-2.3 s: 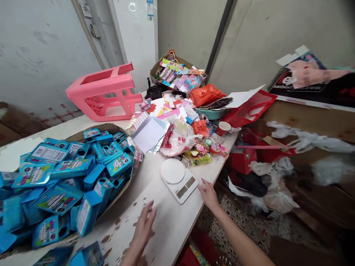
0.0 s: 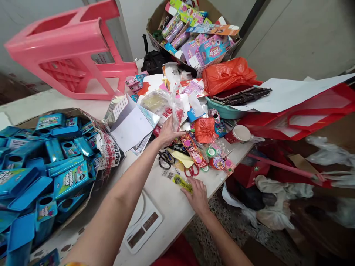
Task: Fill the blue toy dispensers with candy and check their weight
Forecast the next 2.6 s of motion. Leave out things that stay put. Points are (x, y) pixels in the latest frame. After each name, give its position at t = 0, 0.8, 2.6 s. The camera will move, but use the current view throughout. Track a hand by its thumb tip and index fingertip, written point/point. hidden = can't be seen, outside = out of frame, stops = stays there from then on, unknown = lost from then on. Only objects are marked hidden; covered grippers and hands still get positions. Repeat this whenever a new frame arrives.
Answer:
white digital kitchen scale: (141, 222) (141, 222) (132, 219)
yellow-green candy packet: (181, 182) (171, 162) (159, 188)
right hand: (183, 189)/(187, 179) (178, 168)/(178, 166) (133, 221)/(141, 211)

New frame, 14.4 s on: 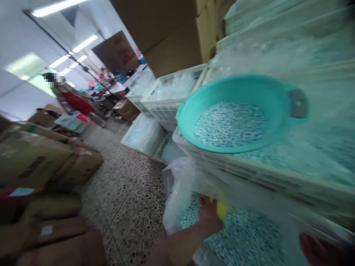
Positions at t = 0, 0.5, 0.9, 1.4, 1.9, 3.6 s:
small yellow bowl: hidden (200, 233) (200, 233) (239, 225) (236, 215) (157, 182)

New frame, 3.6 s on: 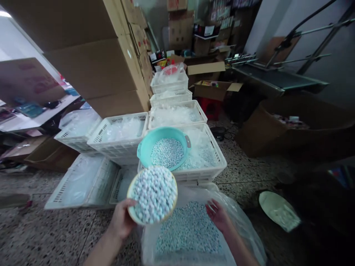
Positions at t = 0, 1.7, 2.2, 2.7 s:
small yellow bowl: (153, 195) hidden (184, 210) (185, 211)

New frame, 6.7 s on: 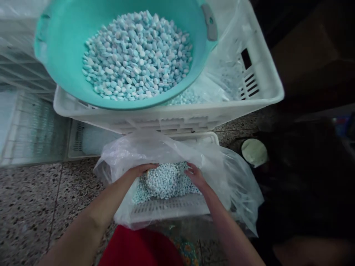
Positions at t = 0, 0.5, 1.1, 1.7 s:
small yellow bowl: (163, 180) (169, 179) (167, 197) hidden

